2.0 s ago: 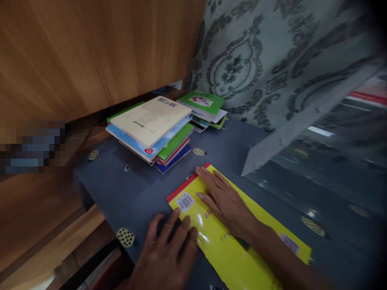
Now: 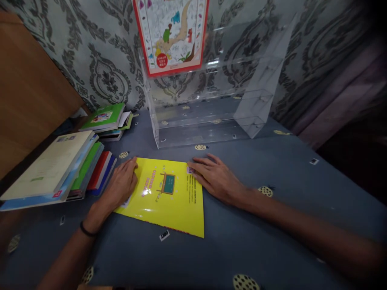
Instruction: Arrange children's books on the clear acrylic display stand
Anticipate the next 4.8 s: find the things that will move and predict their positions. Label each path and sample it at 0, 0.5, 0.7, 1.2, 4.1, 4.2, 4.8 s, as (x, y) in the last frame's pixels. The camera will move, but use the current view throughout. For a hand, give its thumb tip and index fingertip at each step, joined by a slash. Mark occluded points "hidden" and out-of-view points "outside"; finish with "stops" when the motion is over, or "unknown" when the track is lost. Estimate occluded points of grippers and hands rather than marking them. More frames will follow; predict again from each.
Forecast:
yellow children's math workbook: (163, 192) (163, 192) (163, 192) (163, 192) (158, 179) (152, 181) (135, 186)
left hand: (133, 172)/(139, 163) (176, 177)/(185, 172) (196, 179)/(202, 171) (195, 187)/(202, 181) (131, 192)/(135, 194) (124, 191)/(125, 200) (72, 204)/(101, 202)
right hand: (191, 173)/(183, 167) (205, 161)/(195, 161) stops

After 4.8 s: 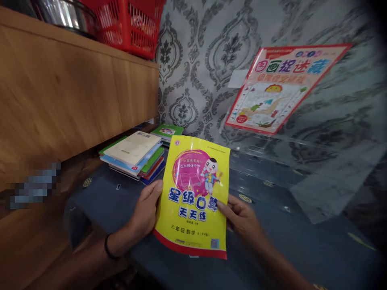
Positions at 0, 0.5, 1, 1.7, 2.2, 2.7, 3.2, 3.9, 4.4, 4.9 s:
yellow children's math workbook: (195, 195) (188, 221) stops
left hand: (167, 181)/(169, 191) (165, 199)/(166, 198) (167, 205)/(171, 193) (168, 206)/(170, 190) (169, 195)/(173, 189) (168, 190)/(180, 183) (170, 189)/(180, 183) (209, 201)/(211, 195) (214, 218)/(217, 212) (219, 243)/(222, 235)
right hand: (209, 205)/(205, 202) (206, 220)/(217, 230) (156, 201)/(158, 183) (159, 193)/(164, 181) (175, 194)/(178, 182) (180, 192)/(185, 182) (207, 189)/(200, 182) stops

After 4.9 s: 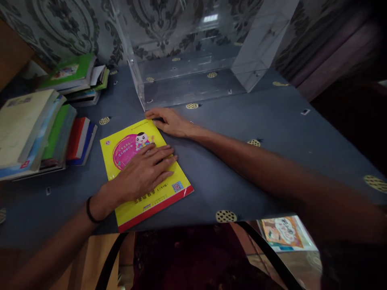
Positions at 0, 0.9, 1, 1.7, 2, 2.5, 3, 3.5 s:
left hand: (171, 169)/(176, 157) (187, 221)/(193, 194) (185, 228)/(189, 195) (135, 246)/(131, 221) (124, 250)/(124, 225) (123, 254)/(124, 229) (134, 185)/(129, 165) (137, 183)/(133, 164)
right hand: (155, 122)/(142, 117) (165, 154)/(151, 146) (171, 174)/(155, 164) (144, 238)/(138, 208) (118, 267)/(110, 229) (189, 219)/(180, 193) (141, 192)/(132, 172) (135, 174)/(132, 156)

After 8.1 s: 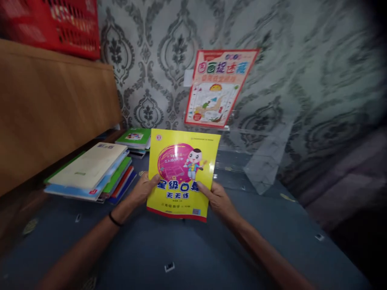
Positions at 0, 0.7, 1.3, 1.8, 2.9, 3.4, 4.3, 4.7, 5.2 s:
yellow children's math workbook: (182, 176) (180, 182) (184, 184) (179, 188) (175, 198) (173, 193) stops
left hand: (162, 175)/(167, 177) (169, 189)/(172, 181) (168, 190)/(171, 184) (166, 192)/(172, 184) (164, 189)/(169, 186) (161, 187)/(165, 182) stops
right hand: (194, 183)/(187, 183) (189, 200)/(181, 196) (187, 202)/(181, 200) (187, 204)/(179, 202) (196, 192)/(186, 193) (196, 193)/(189, 191) stops

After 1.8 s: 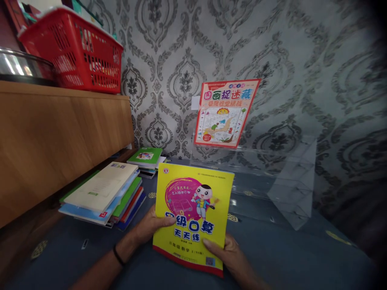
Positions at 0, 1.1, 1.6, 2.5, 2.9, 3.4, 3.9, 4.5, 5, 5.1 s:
yellow children's math workbook: (192, 217) (187, 228) (184, 222) (184, 222) (184, 221) (184, 218) (184, 218) (188, 211) stops
left hand: (177, 221)/(184, 210) (174, 216)/(180, 213) (171, 214)/(176, 208) (171, 216)/(174, 212) (170, 217)/(176, 212) (170, 216)/(177, 212) (171, 216)/(177, 210) (173, 203)/(175, 201) (174, 212)/(175, 212) (172, 211)/(175, 210)
right hand: (201, 238)/(192, 234) (212, 222)/(199, 223) (212, 224)/(203, 220) (211, 224)/(204, 222) (209, 223)/(204, 221) (209, 224)/(203, 221) (208, 224)/(204, 222) (215, 215)/(208, 216) (220, 222)/(214, 225) (219, 221)/(216, 227)

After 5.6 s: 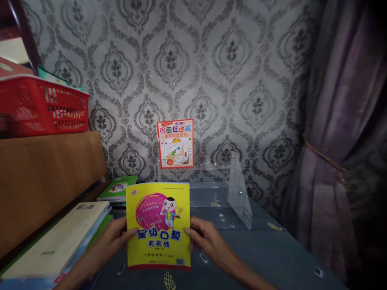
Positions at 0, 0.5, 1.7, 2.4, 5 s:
yellow children's math workbook: (158, 226) (171, 204) (184, 123) (180, 141) (177, 143)
left hand: (141, 228)/(143, 230) (151, 211)/(157, 209) (165, 134)/(167, 129) (161, 145)/(162, 145) unknown
right hand: (182, 230)/(180, 237) (196, 204)/(197, 208) (201, 131)/(202, 131) (198, 143)/(197, 143) (193, 154)/(191, 152)

